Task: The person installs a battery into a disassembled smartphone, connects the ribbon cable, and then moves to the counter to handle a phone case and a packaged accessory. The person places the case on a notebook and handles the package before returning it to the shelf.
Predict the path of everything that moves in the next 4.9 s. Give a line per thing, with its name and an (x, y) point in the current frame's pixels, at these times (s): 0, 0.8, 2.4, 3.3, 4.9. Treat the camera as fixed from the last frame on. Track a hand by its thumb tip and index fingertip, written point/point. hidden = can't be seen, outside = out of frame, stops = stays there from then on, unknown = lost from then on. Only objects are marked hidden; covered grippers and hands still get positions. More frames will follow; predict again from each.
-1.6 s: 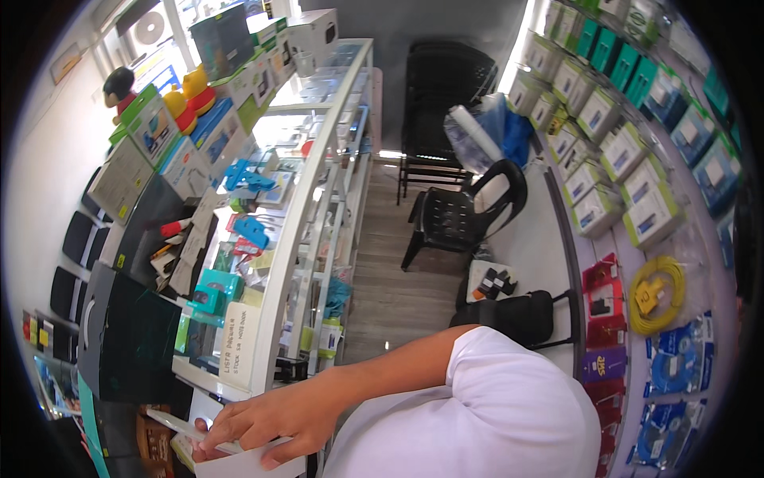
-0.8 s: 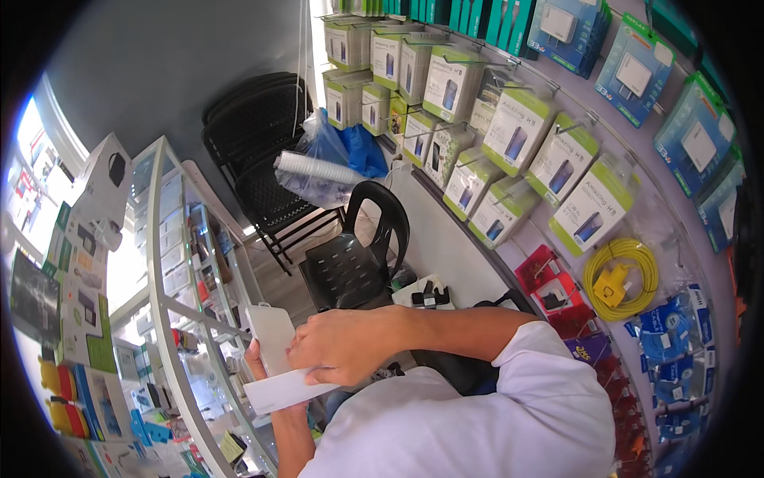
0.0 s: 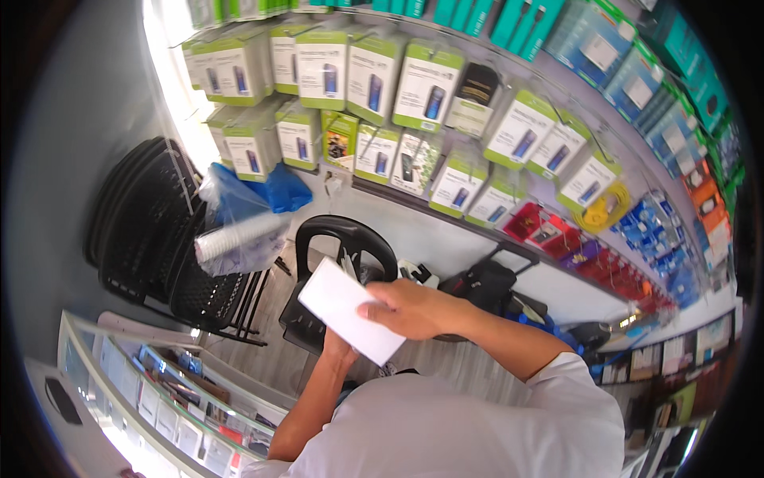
white flat sleeve: (350, 311) (447, 267) (447, 266) hidden hidden
green and white screen protector package: hidden (416, 287) (432, 300) (466, 334) (580, 212)
clear glass screen protector: hidden (405, 278) hidden hidden (363, 312)
left hand: (339, 297)/(361, 287) (401, 264)/(425, 263) (427, 270)/(440, 273) (455, 307)/(451, 317) (371, 315)/(370, 317)
right hand: (363, 310)/(372, 310) (466, 271)/(455, 275) (453, 291)/(458, 290) (488, 328)/(481, 319) (599, 237)/(601, 212)

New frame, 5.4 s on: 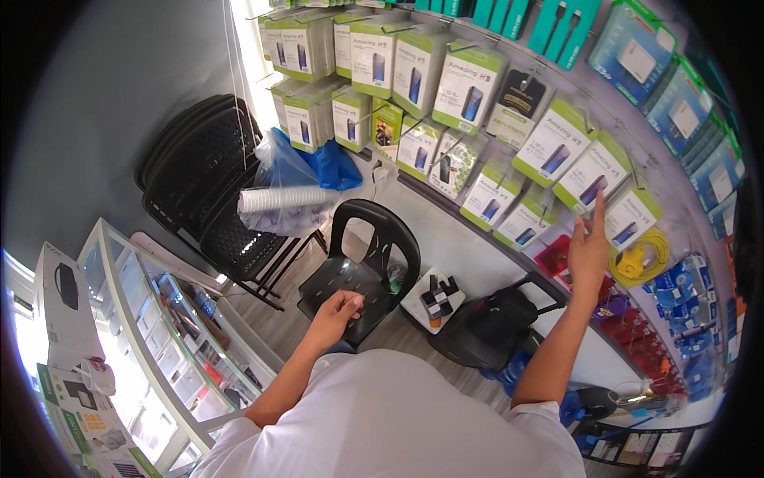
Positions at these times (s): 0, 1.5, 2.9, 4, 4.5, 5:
clear glass screen protector: (347, 286) (307, 220) (316, 252) (286, 254) (286, 253) (283, 243)
left hand: (359, 298)/(361, 300) (268, 59)/(285, 63) (267, 48)/(294, 48) (269, 46)/(297, 51) (268, 46)/(293, 49) (271, 48)/(297, 58)
right hand: (585, 220)/(601, 191) (311, 227)/(322, 230) (316, 268)/(326, 273) (282, 265)/(294, 270) (282, 266)/(294, 269) (280, 254)/(291, 260)

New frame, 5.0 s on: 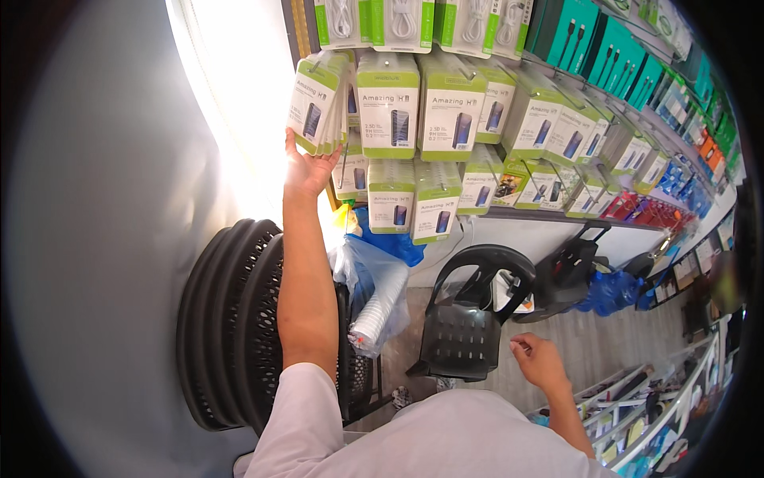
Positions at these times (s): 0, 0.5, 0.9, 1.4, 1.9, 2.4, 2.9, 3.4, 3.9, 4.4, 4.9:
clear glass screen protector: (493, 338) (488, 335) (499, 327) (488, 295) (482, 323) (469, 319) (445, 332) (405, 360) (417, 354) (436, 341) (460, 325)
bunch of green and white screen protector packages: (316, 105) (312, 109) (316, 113) (328, 106) (324, 103) (301, 132) (391, 249) outside outside outside outside
left hand: (285, 127)/(317, 130) (277, 131)/(307, 119) (301, 137)/(313, 123) (322, 113)/(310, 102) (325, 80)/(315, 61) (290, 86)/(302, 90) (364, 211)/(330, 177) outside outside outside (312, 100)/(295, 104)
right hand: (513, 346)/(515, 342) (508, 342)/(511, 338) (519, 336)/(521, 332) (507, 302)/(509, 295) (502, 328)/(504, 323) (489, 322)/(489, 316) (452, 309)/(445, 307) (419, 346)/(410, 346) (441, 349)/(431, 349) (454, 342)/(445, 340) (477, 323)/(469, 318)

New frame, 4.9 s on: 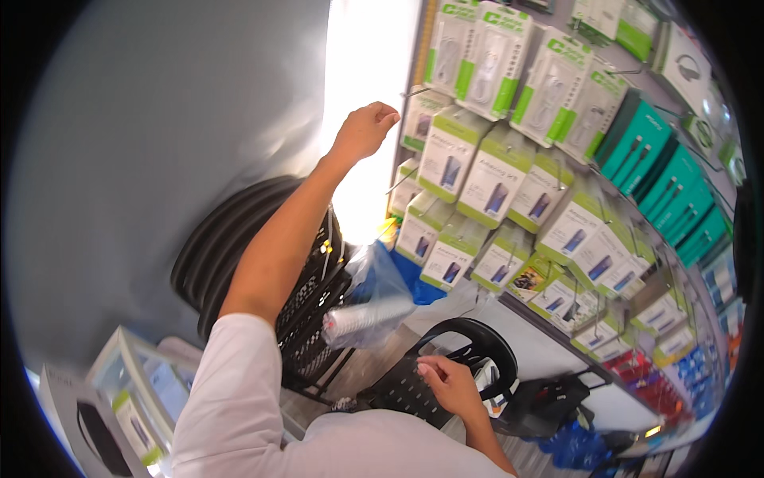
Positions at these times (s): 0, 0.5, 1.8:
clear glass screen protector: (409, 361) (426, 381) hidden
package labeled Tempered Glass: (421, 119) (428, 122) (529, 369)
left hand: (400, 119)/(390, 116) (426, 111)/(412, 102) (537, 340)/(532, 322)
right hand: (422, 368)/(421, 362) (437, 398)/(439, 393) (504, 405)/(524, 375)

